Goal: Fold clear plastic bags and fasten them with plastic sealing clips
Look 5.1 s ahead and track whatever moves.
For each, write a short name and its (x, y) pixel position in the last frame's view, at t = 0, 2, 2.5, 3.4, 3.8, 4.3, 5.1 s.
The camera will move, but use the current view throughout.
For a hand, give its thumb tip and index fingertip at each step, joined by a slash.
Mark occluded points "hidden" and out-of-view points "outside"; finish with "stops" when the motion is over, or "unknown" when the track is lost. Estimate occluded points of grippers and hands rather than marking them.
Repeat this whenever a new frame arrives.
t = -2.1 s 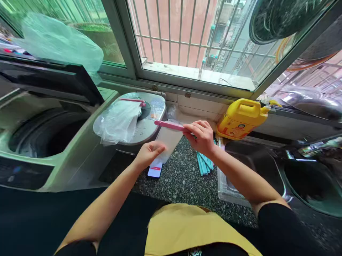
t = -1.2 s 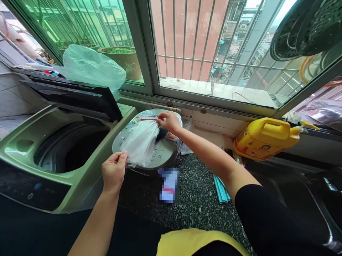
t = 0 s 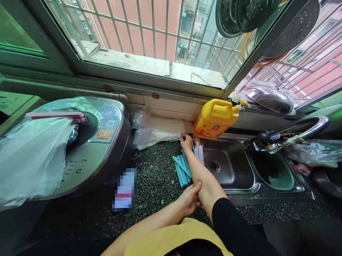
clear plastic bag: hidden (148, 218) (157, 235) (159, 218) (155, 212) (152, 205) (167, 194)
left hand: (202, 182)/(205, 184) (190, 251)/outside (156, 235)/(153, 242) (147, 186)/(146, 190) (139, 192)/(139, 192) (124, 189)/(125, 189) (130, 192)/(129, 191)
right hand: (182, 139)/(181, 137) (165, 209)/(164, 210) (162, 253)/(161, 232) (171, 205)/(170, 206) (173, 200)/(172, 197) (182, 191)/(183, 192) (201, 185)/(203, 185)

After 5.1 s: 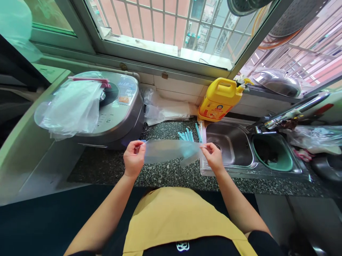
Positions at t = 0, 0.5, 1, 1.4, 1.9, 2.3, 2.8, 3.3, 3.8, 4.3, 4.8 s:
clear plastic bag: (172, 151) (177, 147) (181, 141) (180, 147) (180, 151) (185, 152) (184, 142) (177, 139) (173, 150) (149, 167) (159, 157)
left hand: (144, 144)/(143, 145) (150, 144)/(150, 145) (157, 144)/(157, 147) (151, 140)/(152, 143) (153, 142)/(154, 145) (177, 151)/(177, 155) (183, 154)/(185, 155) (182, 155)/(183, 150) (170, 153)/(173, 153) (142, 162)/(146, 163) (141, 152)/(141, 150)
right hand: (201, 147)/(203, 149) (203, 147)/(206, 148) (206, 146)/(204, 149) (210, 142)/(212, 148) (210, 145)/(212, 154) (190, 153)/(191, 157) (185, 156)/(182, 151) (181, 163)/(182, 145) (179, 165)/(177, 148) (163, 144)/(157, 139) (175, 145)/(177, 145)

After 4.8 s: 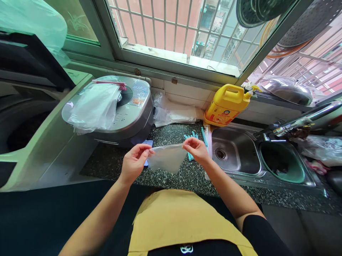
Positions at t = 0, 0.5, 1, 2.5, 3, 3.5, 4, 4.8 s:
clear plastic bag: (167, 156) (186, 153) (189, 157) (184, 156) (179, 148) (188, 155) (187, 155) (189, 159)
left hand: (151, 150)/(151, 149) (175, 147)/(173, 150) (185, 158)/(184, 158) (179, 148)/(175, 151) (168, 140)/(165, 133) (191, 144)/(191, 149) (188, 143)/(187, 147) (177, 152)/(175, 151)
right hand: (183, 145)/(184, 146) (200, 147)/(201, 145) (186, 151)/(187, 154) (193, 159)/(194, 157) (196, 151)/(197, 153) (194, 156)/(194, 156) (197, 167)/(195, 169) (204, 153)/(203, 156)

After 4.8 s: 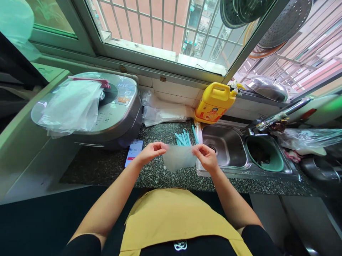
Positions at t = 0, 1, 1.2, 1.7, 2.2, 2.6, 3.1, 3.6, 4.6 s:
clear plastic bag: (179, 156) (174, 152) (174, 152) (174, 150) (160, 150) (161, 150) (168, 145) (171, 143) (176, 140)
left hand: (167, 150)/(166, 149) (168, 149)/(164, 153) (169, 148)/(165, 150) (166, 146)/(166, 150) (152, 144)/(152, 147) (151, 142)/(151, 145) (158, 139)/(159, 143) (161, 138)/(161, 142) (173, 141)/(172, 142)
right hand: (194, 150)/(193, 152) (180, 147)/(184, 151) (179, 148)/(183, 152) (179, 145)/(185, 147) (166, 146)/(167, 148) (167, 142)/(168, 145) (177, 139)/(181, 142) (180, 137)/(183, 140) (178, 143)/(181, 150)

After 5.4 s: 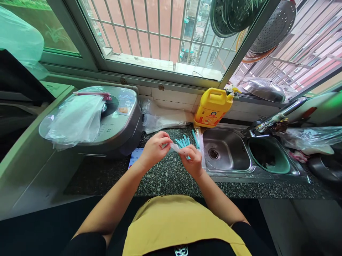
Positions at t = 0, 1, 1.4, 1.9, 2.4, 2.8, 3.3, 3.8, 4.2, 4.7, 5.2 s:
clear plastic bag: (175, 148) (175, 147) (170, 144) (172, 146) (166, 160) (172, 160) (171, 166) (174, 164) (171, 168) (171, 166) (171, 165)
left hand: (170, 144)/(172, 146) (168, 141)/(170, 142) (169, 142)/(166, 136) (172, 151)/(168, 144) (167, 157)/(164, 140) (171, 155)/(171, 159) (172, 155)/(173, 158) (177, 159)/(176, 163) (174, 158)/(174, 163) (168, 154)/(169, 156) (165, 148)/(166, 151)
right hand: (179, 152)/(178, 152) (176, 155)/(181, 150) (173, 152)/(171, 154) (171, 157)/(169, 155) (174, 151)/(176, 154) (175, 159)/(177, 147) (174, 158)/(176, 156) (172, 160)/(177, 157) (174, 163)/(176, 155) (175, 169)/(171, 158) (174, 174)/(173, 180)

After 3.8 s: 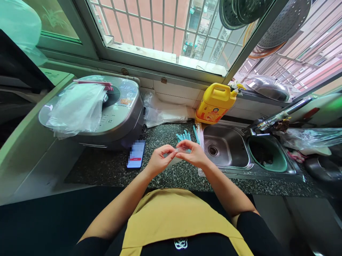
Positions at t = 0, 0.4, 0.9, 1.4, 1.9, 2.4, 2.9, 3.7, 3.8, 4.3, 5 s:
clear plastic bag: (175, 157) (173, 161) (173, 159) (172, 158) (173, 156) (175, 160) (175, 152) (166, 154) (166, 155) (166, 158) (168, 162)
pink sealing clip: hidden hidden hidden hidden hidden hidden hidden hidden hidden (192, 141) (174, 144)
left hand: (178, 152)/(177, 157) (176, 151)/(175, 157) (170, 147)/(171, 150) (167, 141)/(168, 144) (171, 145)/(169, 135) (177, 145)/(176, 148) (168, 152)/(172, 138) (165, 146)/(165, 149) (166, 147)/(166, 150) (167, 147)/(166, 150) (172, 151)/(171, 153)
right hand: (174, 154)/(178, 151) (175, 156)/(178, 149) (176, 162)/(172, 152) (175, 168)/(173, 173) (177, 148)/(178, 153) (176, 157)/(175, 162) (179, 152)/(176, 155) (188, 150)/(186, 151) (194, 146)/(193, 145) (194, 145)/(194, 144) (180, 153)/(179, 153)

